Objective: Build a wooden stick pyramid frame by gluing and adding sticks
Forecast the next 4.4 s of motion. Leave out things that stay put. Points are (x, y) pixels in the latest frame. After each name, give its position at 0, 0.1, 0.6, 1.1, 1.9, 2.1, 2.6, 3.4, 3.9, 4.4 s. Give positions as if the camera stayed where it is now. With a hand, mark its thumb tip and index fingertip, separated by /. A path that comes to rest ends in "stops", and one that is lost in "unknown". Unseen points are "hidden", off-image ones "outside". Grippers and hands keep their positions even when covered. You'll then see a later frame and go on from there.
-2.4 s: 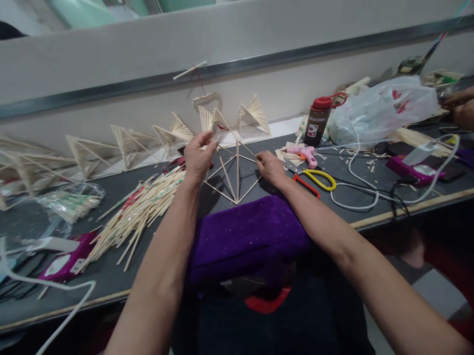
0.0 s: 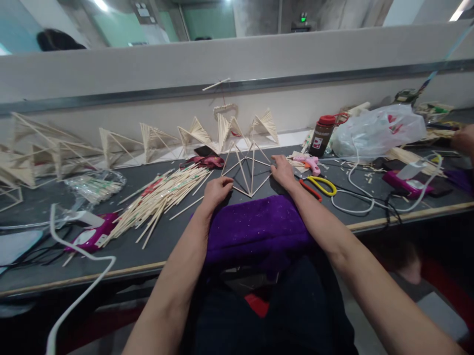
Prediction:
left hand: (230, 184)/(233, 181) (224, 179)/(226, 176) (223, 182)/(224, 172) (228, 184)/(232, 182) (238, 188)/(243, 183) (237, 187)/(242, 181) (239, 190)/(244, 185) (240, 192)/(242, 192) (221, 184)/(225, 180) (198, 201)/(199, 204)
right hand: (274, 165)/(272, 157) (273, 163)/(271, 159) (251, 180)/(255, 186) (265, 170)/(265, 172) (272, 167)/(272, 168) (272, 166)/(272, 167) (272, 166)/(272, 167) (270, 168)/(269, 170) stops

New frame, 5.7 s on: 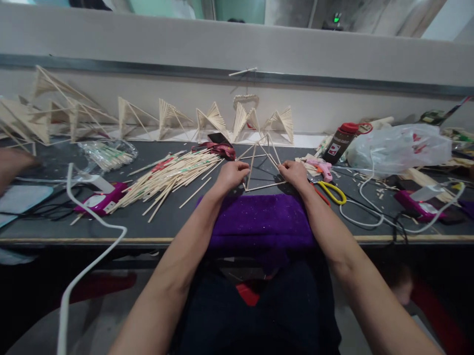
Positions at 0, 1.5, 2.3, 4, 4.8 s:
left hand: (248, 172)/(250, 169) (249, 176)/(254, 173) (244, 174)/(247, 170) (246, 178)/(242, 180) (245, 179)/(246, 180)

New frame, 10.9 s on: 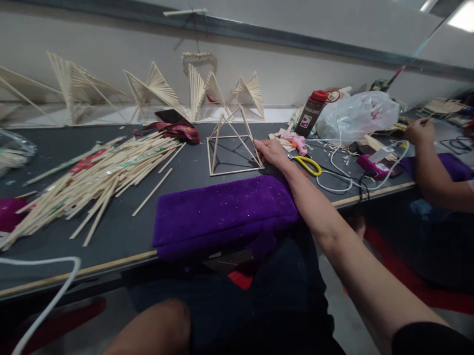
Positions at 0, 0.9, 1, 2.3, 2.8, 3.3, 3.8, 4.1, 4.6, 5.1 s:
wooden stick pyramid frame: (232, 146) (232, 145) (232, 145) (228, 131) (197, 103) (211, 105) (217, 108) (219, 107) stops
right hand: (253, 140)/(256, 155) (265, 169)/(261, 166) (264, 169)/(261, 166) (262, 149)/(262, 155) (268, 130)/(266, 133) (253, 144)/(255, 126) (252, 142)/(249, 146) (257, 142)/(256, 130) (248, 147)/(247, 150) (250, 148)/(252, 129)

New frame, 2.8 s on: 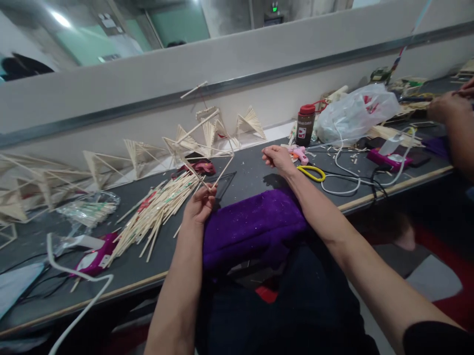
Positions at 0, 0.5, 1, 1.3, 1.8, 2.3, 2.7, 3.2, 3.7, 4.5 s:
wooden stick pyramid frame: (207, 148) (215, 146) (219, 148) (220, 147) (220, 146) (222, 147) (223, 150) (229, 159) (242, 171) (240, 172)
left hand: (210, 189)/(210, 187) (215, 191)/(213, 189) (218, 193)/(216, 190) (218, 194)/(216, 191) (218, 192)/(217, 190) (219, 195)/(219, 190) (219, 194)/(220, 190) (221, 190)/(219, 189) (220, 192)/(221, 192) (223, 196)/(224, 196)
right hand: (264, 151)/(263, 154) (255, 165)/(255, 150) (253, 164)/(252, 167) (259, 162)/(257, 152) (252, 169)/(251, 171) (253, 169)/(253, 152) (251, 171)/(249, 173) (259, 154)/(258, 153) (259, 162)/(258, 162) (263, 176)/(260, 177)

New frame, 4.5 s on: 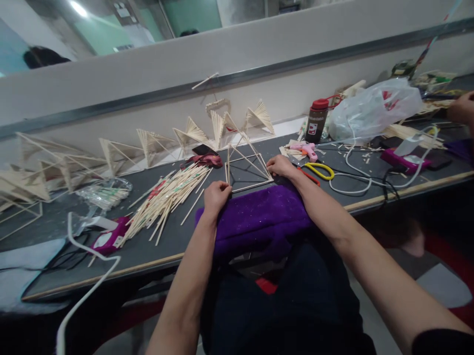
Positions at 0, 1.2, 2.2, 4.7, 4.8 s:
right hand: (269, 171)/(266, 172) (265, 169)/(266, 173) (264, 171)/(266, 174) (260, 155)/(261, 154) (259, 156)/(260, 157)

